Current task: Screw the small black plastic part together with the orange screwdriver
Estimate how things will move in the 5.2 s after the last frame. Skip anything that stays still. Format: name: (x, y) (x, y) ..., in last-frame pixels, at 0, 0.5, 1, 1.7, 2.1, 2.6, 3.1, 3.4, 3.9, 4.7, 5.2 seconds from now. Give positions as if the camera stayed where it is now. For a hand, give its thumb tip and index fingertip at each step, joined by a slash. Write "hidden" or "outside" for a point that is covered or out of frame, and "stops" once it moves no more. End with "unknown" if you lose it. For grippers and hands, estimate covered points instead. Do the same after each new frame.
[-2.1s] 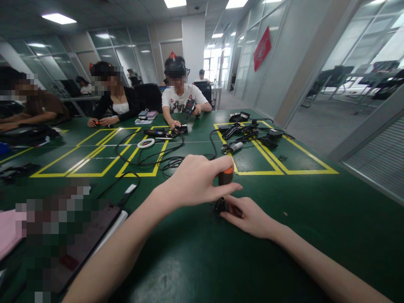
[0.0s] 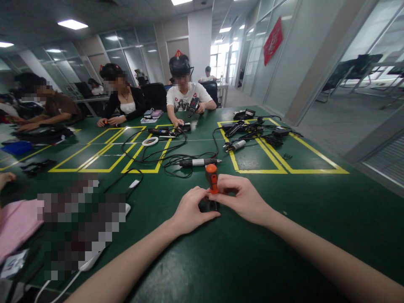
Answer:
orange and black screwdriver: (213, 182) (222, 181) (237, 185) (249, 194) (237, 190) (247, 207) (242, 191) (235, 187) (242, 193) (237, 194) (245, 185)
small black plastic part: (210, 205) (209, 207) (213, 214) (213, 215) (212, 214) (210, 214) (211, 212) (212, 212) (212, 212) (212, 220) (212, 216)
left hand: (218, 215)/(213, 201) (216, 216)/(212, 206) (221, 231)/(212, 215) (219, 229)/(217, 212) (216, 223)/(215, 215) (213, 223)/(215, 214) (209, 221)/(215, 208) (209, 219)/(214, 209) (210, 221)/(215, 211) (210, 230)/(214, 220) (213, 230)/(214, 216)
right hand: (205, 195)/(209, 200) (210, 201)/(215, 196) (224, 198)/(222, 206) (221, 207)/(231, 207) (224, 203)/(220, 208) (219, 209)/(228, 217) (218, 205)/(227, 210) (219, 200)/(219, 209) (223, 202)/(218, 209) (216, 209)/(224, 216) (222, 201)/(224, 204)

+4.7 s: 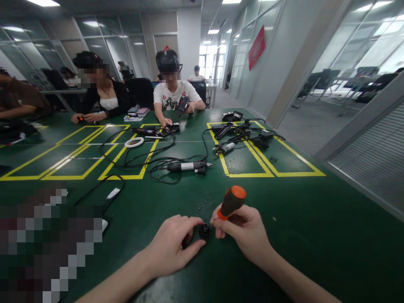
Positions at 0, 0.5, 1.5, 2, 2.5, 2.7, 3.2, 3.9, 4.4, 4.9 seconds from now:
orange and black screwdriver: (230, 205) (238, 194) (230, 195) (228, 196) (230, 212) (231, 213) (241, 205) (244, 208) (247, 207) (239, 205)
left hand: (201, 242)/(205, 230) (204, 241)/(205, 225) (205, 240)/(206, 228) (208, 242)/(207, 230) (207, 242)/(207, 232) (207, 242)/(207, 231) (207, 242)/(207, 230) (207, 243)/(207, 231) stops
right hand: (208, 223)/(216, 229) (214, 213)/(216, 215) (213, 216)/(210, 221) (216, 216)/(216, 221) (211, 225)/(218, 234) (211, 228)/(213, 234) (215, 221)/(212, 221) (215, 220)/(216, 222) (220, 218)/(214, 221) (216, 222)/(220, 224)

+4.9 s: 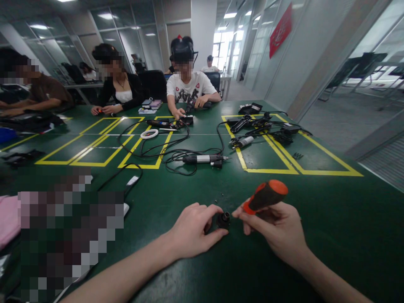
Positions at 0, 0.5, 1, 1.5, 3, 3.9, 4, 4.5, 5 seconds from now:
orange and black screwdriver: (261, 199) (260, 197) (259, 200) (264, 197) (256, 217) (265, 192) (258, 189) (267, 201) (258, 189)
left hand: (225, 235)/(222, 222) (224, 234)/(222, 221) (224, 231)/(226, 214) (223, 230)/(225, 214) (224, 230)/(222, 216) stops
right hand: (235, 214)/(238, 216) (235, 212)/(238, 219) (237, 211)/(240, 225) (239, 209)/(231, 212) (235, 223)/(233, 220) (239, 206)/(237, 218) (237, 204)/(233, 210) (234, 211)/(241, 215) (235, 208)/(236, 210)

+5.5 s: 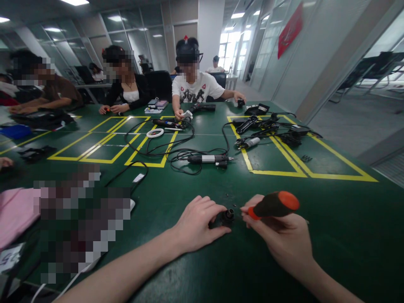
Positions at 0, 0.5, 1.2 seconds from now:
orange and black screwdriver: (268, 206) (263, 220) (270, 206)

